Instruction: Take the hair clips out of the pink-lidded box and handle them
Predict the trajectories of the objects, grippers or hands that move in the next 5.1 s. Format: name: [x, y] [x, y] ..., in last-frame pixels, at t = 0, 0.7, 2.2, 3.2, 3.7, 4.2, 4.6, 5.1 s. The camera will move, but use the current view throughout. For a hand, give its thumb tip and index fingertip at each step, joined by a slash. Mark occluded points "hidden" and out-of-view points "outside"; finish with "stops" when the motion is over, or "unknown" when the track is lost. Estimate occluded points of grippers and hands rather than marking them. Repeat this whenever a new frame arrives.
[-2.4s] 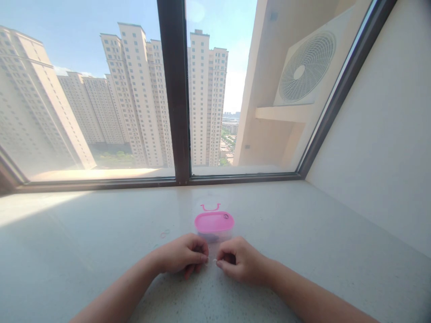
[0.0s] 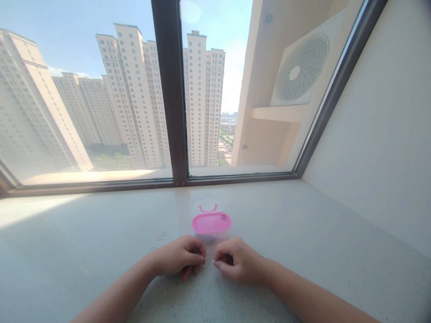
right hand: [220, 267]/[219, 271] [221, 268]/[220, 273] [216, 260]/[215, 263] [217, 262]/[216, 265] stops

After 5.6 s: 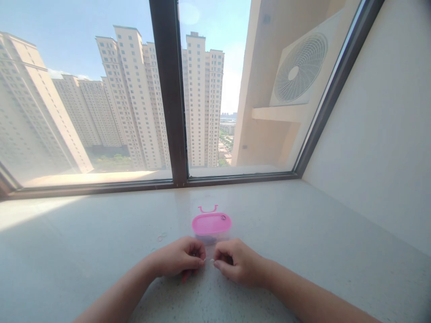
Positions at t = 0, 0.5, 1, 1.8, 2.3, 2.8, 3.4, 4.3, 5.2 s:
left hand: [202, 267]/[202, 265] [203, 267]/[203, 266] [206, 265]/[202, 265] [203, 266]/[202, 266] [205, 266]/[202, 266] [204, 266]/[201, 266] [206, 272]/[203, 271] [212, 263]/[209, 265] [208, 265]/[205, 266]
right hand: [218, 266]/[217, 269] [219, 266]/[218, 268] [220, 266]/[218, 267] [222, 266]/[218, 267] [220, 267]/[218, 267] [219, 267]/[216, 268] [218, 270]/[215, 272] [217, 262]/[215, 265] [213, 269]/[207, 271]

